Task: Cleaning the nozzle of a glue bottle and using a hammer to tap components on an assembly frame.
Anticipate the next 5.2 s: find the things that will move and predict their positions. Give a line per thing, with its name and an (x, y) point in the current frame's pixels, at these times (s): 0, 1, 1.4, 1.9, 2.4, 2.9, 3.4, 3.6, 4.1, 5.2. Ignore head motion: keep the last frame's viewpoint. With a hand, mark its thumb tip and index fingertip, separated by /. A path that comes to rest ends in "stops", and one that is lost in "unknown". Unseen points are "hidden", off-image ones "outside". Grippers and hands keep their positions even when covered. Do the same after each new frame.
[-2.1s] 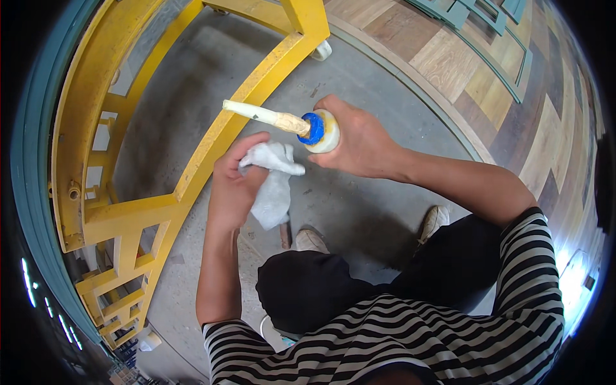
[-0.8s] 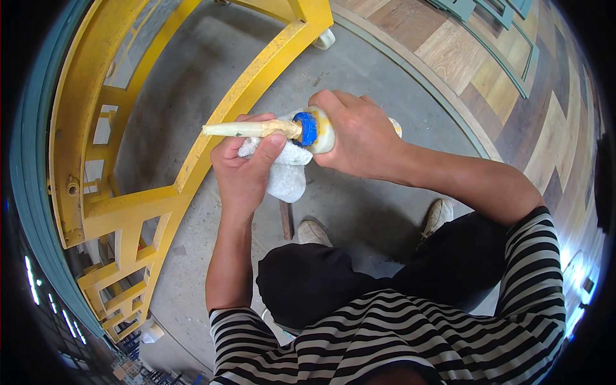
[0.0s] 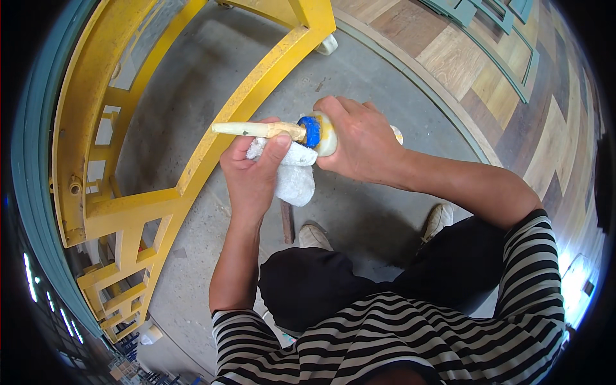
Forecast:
glue bottle with blue cap and long nozzle: (324, 134) (346, 150) (351, 157) (359, 179) (355, 181) (324, 141) (364, 173) (368, 191) (360, 215) (344, 212)
white rag: (292, 171) (226, 156) (254, 129) (306, 141) (287, 150) (255, 159) (307, 129) (331, 153) (344, 147) (299, 187)
left hand: (286, 137)/(276, 120) (163, 135)/(179, 132) (221, 114)/(228, 106) (289, 144)/(303, 122) (281, 157)/(281, 127) (245, 173)/(252, 156) (295, 158)/(311, 140) (319, 156)/(324, 148) (310, 154)/(307, 153) (276, 189)/(279, 175)
right hand: (320, 152)/(321, 113) (317, 147)/(331, 115) (319, 154)/(330, 119) (320, 175)/(313, 136) (321, 174)/(322, 134) (323, 170)/(329, 133) (331, 171)/(323, 144) (339, 197)/(324, 183) (333, 224)/(312, 185) (311, 208)/(314, 172)

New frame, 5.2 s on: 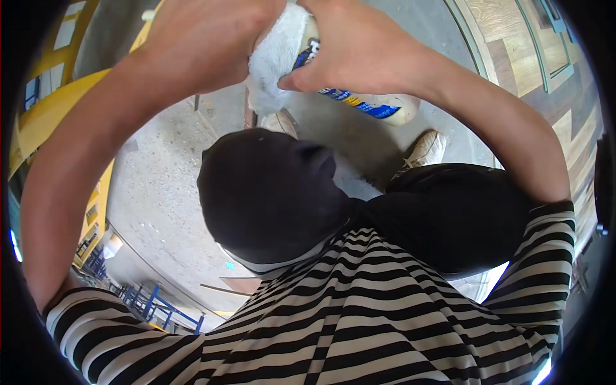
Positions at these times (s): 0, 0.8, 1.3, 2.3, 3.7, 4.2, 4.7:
glue bottle with blue cap and long nozzle: (337, 89) outside (500, 61) (533, 22) (85, 220) (85, 194) (53, 265)
white rag: (276, 58) outside outside outside (61, 153) stops
small dark metal strip: (196, 99) (196, 99) (196, 99) (196, 99) (190, 99) (183, 113) (78, 172)
left hand: (241, 39)/(251, 18) outside outside (212, 27)/(221, 28) (183, 118)/(182, 117) (183, 126)/(185, 126) (77, 172)/(78, 170)
right hand: (289, 69)/(306, 26) outside (488, 51)/(508, 54) unknown

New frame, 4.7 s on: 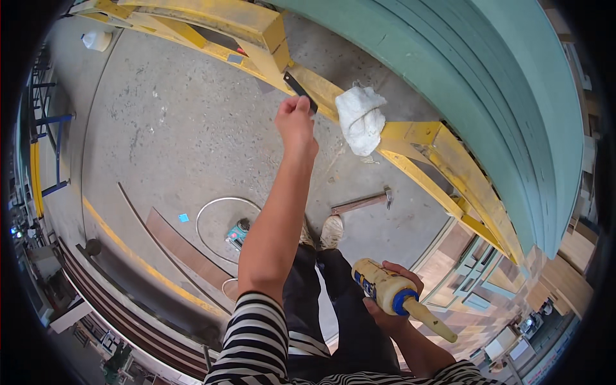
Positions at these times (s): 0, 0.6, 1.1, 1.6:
glue bottle with blue cap and long nozzle: (383, 287) (395, 295) (383, 288) (80, 326)
small dark metal strip: (299, 91) (309, 79) stops
left hand: (306, 98)/(307, 101) (309, 80)/(307, 85) (310, 283)/(317, 265) (80, 352)/(49, 294)
right hand: (363, 302)/(403, 271) (371, 308)/(412, 279) (355, 314)/(383, 255) (124, 370)/(74, 275)

